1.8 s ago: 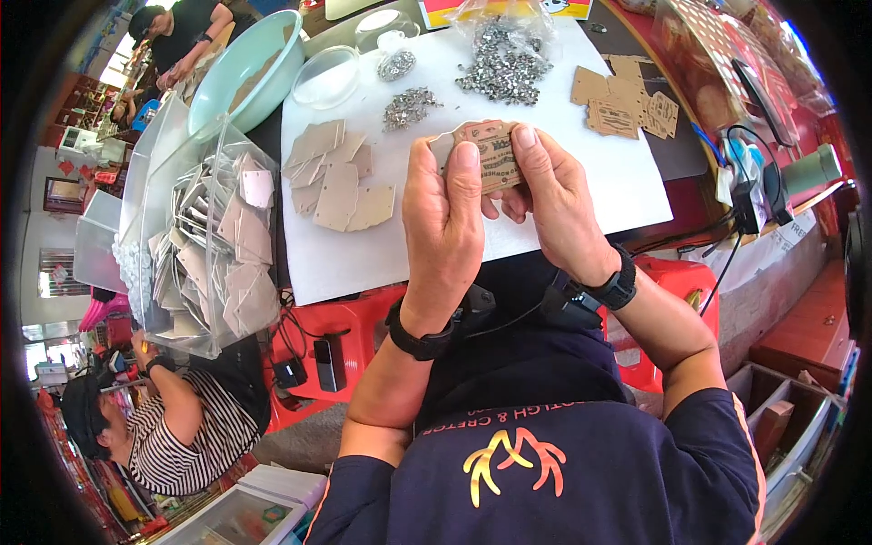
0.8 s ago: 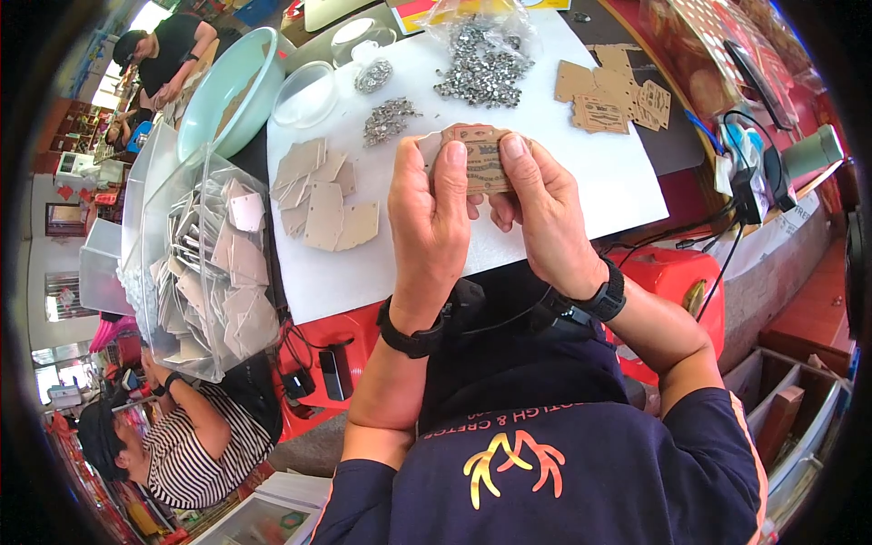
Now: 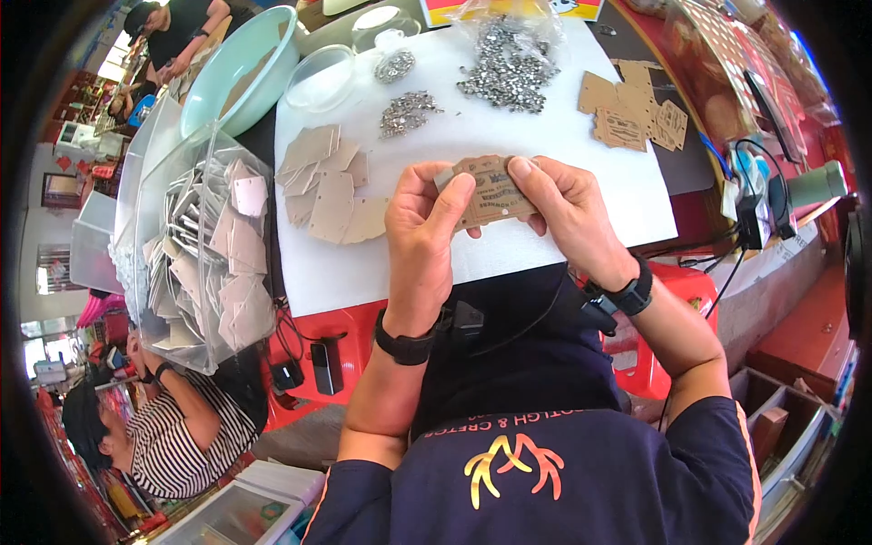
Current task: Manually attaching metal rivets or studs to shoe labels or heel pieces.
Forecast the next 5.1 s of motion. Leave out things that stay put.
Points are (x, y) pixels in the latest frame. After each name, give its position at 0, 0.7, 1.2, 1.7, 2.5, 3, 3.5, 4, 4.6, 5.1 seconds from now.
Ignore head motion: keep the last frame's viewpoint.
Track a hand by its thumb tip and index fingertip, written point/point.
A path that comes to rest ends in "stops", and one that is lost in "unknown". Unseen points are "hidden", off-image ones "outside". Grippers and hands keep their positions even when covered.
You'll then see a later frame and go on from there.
brown printed label with grey backing piece: (486, 191) (453, 213) (452, 212) (470, 206) (506, 220) (516, 230) (518, 229) (509, 224) (516, 243) (517, 246)
left hand: (458, 177)/(458, 167) (422, 205)/(421, 195) (422, 205)/(421, 195) (446, 195)/(444, 185) (484, 203)/(464, 183) (500, 214)/(481, 193) (505, 214)/(484, 192) (502, 222)/(484, 186) (513, 236)/(497, 186) (511, 237)/(492, 189)
right hand: (521, 161)/(499, 185) (467, 106)/(483, 120) (468, 108)/(475, 105) (481, 121)/(485, 114) (489, 189)/(489, 197) (503, 193)/(499, 203) (502, 196)/(509, 204) (510, 192)/(507, 197) (513, 202)/(524, 210) (517, 209)/(520, 212)

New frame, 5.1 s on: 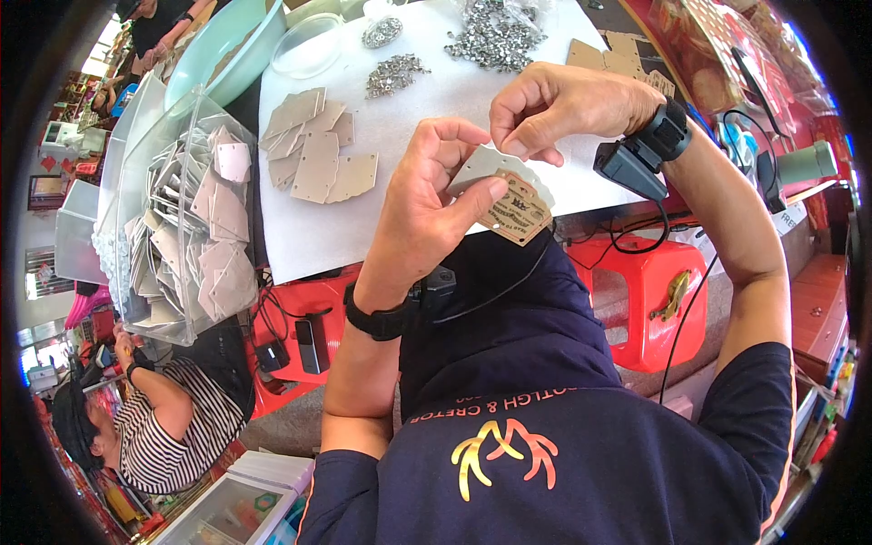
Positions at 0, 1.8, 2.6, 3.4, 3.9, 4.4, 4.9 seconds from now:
brown printed label with grey backing piece: (508, 193) (509, 195) (502, 194) (497, 189) (484, 172) (471, 154) (483, 142)
left hand: (502, 184)/(482, 137) (503, 191)/(498, 157) (499, 188)/(489, 157) (490, 183)/(481, 148) (477, 156)/(471, 134) (455, 133)/(453, 114) (427, 123)/(437, 108)
right hand: (508, 156)/(510, 161) (511, 152)/(514, 166) (497, 142)/(507, 162) (504, 161)/(490, 164) (495, 138)/(485, 143) (507, 139)/(532, 132) (533, 153)/(534, 136)

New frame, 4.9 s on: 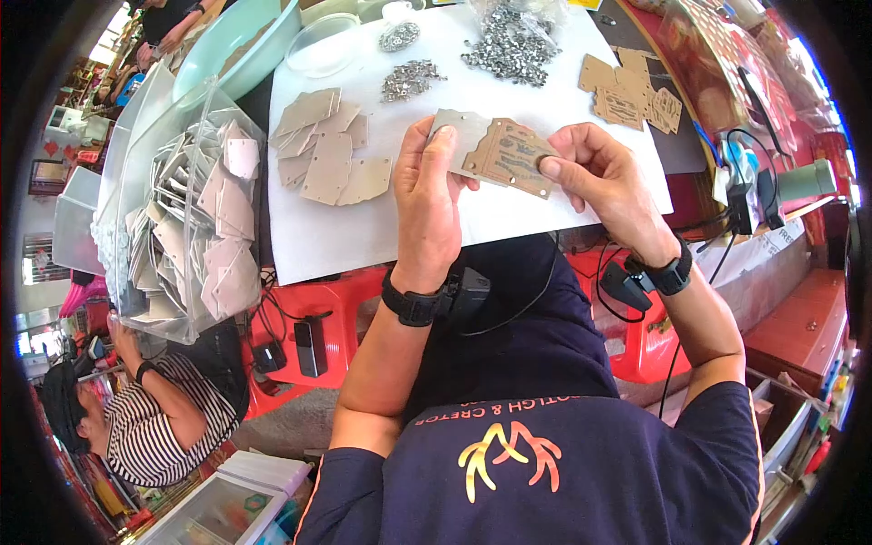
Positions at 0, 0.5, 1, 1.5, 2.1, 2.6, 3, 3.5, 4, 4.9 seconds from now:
brown printed label with grey backing piece: (499, 153) (492, 148) (488, 147) (486, 160) (499, 173) (462, 167) (441, 163) (460, 169) (460, 161) (452, 165)
clear plastic rivet bag: (518, 20) (518, 20) (518, 20) (518, 20) (518, 20) (518, 20) (518, 20) outside outside outside
left hand: (444, 131)/(455, 116) (434, 129)/(461, 117) (439, 130)/(464, 118) (459, 134)/(465, 123) (486, 148)/(484, 130) (439, 143)/(443, 128) (426, 137)/(430, 128) (457, 148)/(460, 134) (451, 140)/(460, 131) (444, 143)/(451, 135)
right hand: (547, 166)/(548, 149) (534, 155)/(536, 139) (525, 153)/(530, 134) (511, 159)/(510, 156) (511, 140)/(511, 164) (469, 148)/(491, 164) (505, 27)/(515, 32) outside/(510, 8) outside (521, 86)/(524, 85)

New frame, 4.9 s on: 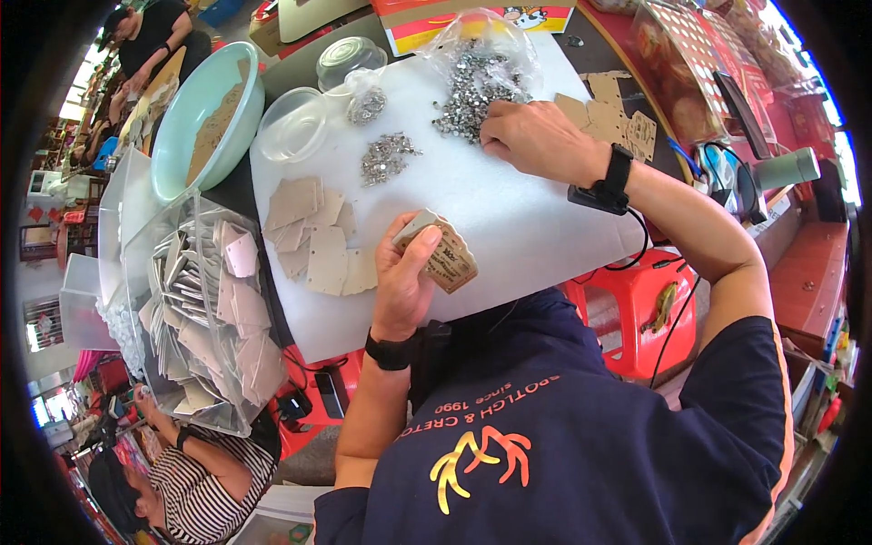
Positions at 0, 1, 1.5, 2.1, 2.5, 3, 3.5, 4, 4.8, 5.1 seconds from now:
brown printed label with grey backing piece: (440, 251) (443, 233) (457, 222) (458, 220) (458, 220) (460, 220) (470, 226) (428, 210) (405, 260) (409, 265)
silver rivet cap: hidden (469, 187) (459, 192) (457, 190) (458, 186) (461, 190) (439, 183) (417, 175) (397, 233) (404, 238)
left hand: (430, 231)/(435, 219) (433, 207)/(438, 199) (451, 197)/(450, 191) (447, 195)/(448, 189) (448, 196)/(447, 191) (452, 198)/(449, 194) (468, 205)/(462, 201) (402, 186)/(406, 179) (410, 257)/(411, 238) (419, 262)/(422, 246)
right hand: (495, 144)/(498, 141) (480, 195)/(485, 190) (470, 193)/(469, 189) (470, 197)/(472, 190) (467, 191)/(466, 187) (473, 193)/(467, 185) (479, 197)/(474, 200) (480, 216)/(474, 234) (435, 142)/(442, 145) (427, 146)/(432, 140)

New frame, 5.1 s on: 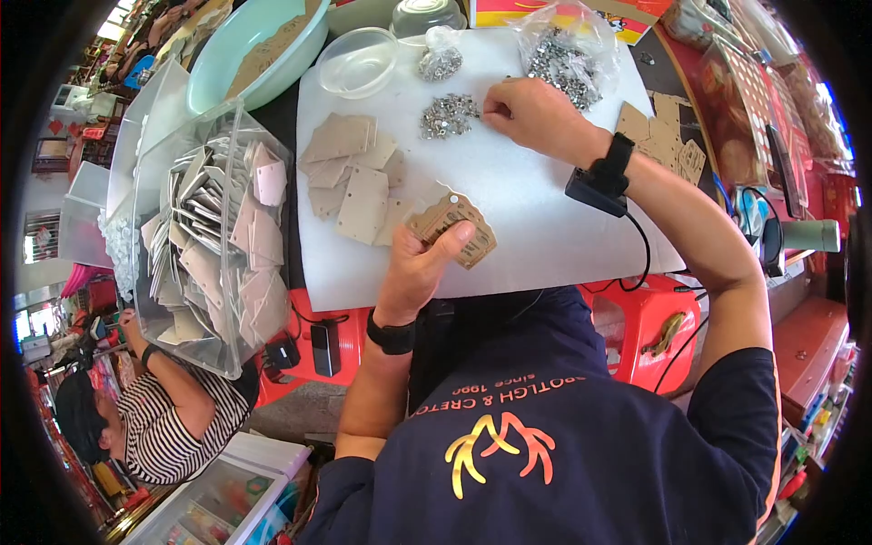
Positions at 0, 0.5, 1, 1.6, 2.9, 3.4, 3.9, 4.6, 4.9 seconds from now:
brown printed label with grey backing piece: (452, 228) (453, 224) (453, 225) (447, 211) (488, 181) (485, 180) (480, 175) (473, 198) (472, 201)
silver rivet cap: (454, 199) (453, 198) (450, 197) (436, 175) (492, 144) (488, 145) (484, 144) (476, 168) (475, 171)
small metal rivet post: hidden (477, 115) (482, 144) (489, 180) (519, 160) (515, 159) hidden hidden hidden
left hand: (464, 227)/(470, 212) (466, 228)/(471, 210) (463, 226)/(469, 211) (454, 205)/(460, 184) (509, 181)/(513, 159) (503, 180)/(510, 159) (501, 174)/(503, 160) (490, 195)/(490, 184) (488, 200)/(491, 189)
right hand: (491, 116)/(495, 111) (494, 116)/(499, 112) (500, 124)/(507, 121) (500, 179)/(517, 171) (527, 163)/(516, 174) (524, 163)/(515, 172) (520, 175)/(510, 170) (528, 179)/(530, 179) (601, 131)/(600, 124)

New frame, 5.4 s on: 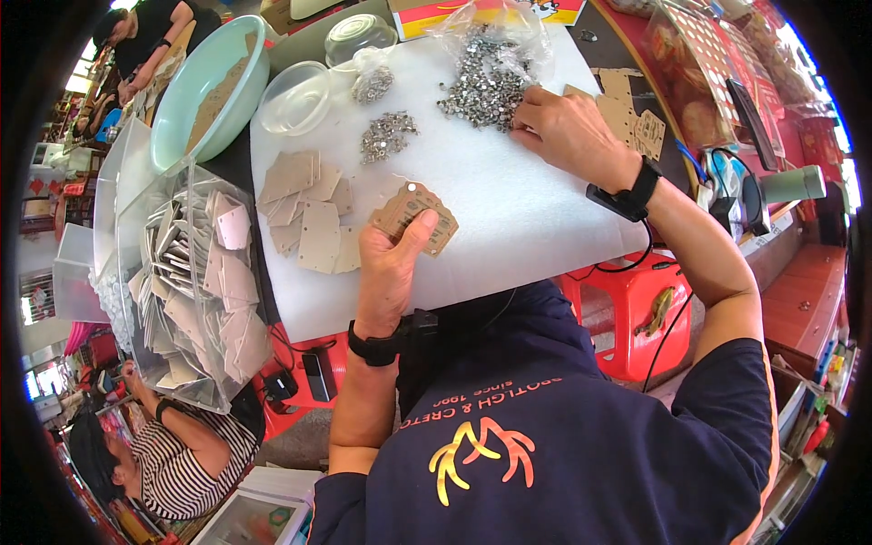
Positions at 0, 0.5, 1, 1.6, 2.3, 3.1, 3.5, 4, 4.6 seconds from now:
brown printed label with grey backing piece: (414, 218) (412, 217) (409, 217) (416, 205) (412, 180) (421, 172) stops
silver rivet cap: (411, 187) (408, 185) (404, 184) (409, 171) (398, 150) (419, 145) stops
right hand: (521, 131)/(528, 126) (518, 139)/(526, 134) (528, 152)/(525, 146) (521, 167)/(523, 163) (523, 168)/(524, 162) (462, 166)/(468, 157) (460, 163)/(463, 164) (458, 164)/(455, 158) (464, 175)/(454, 157)

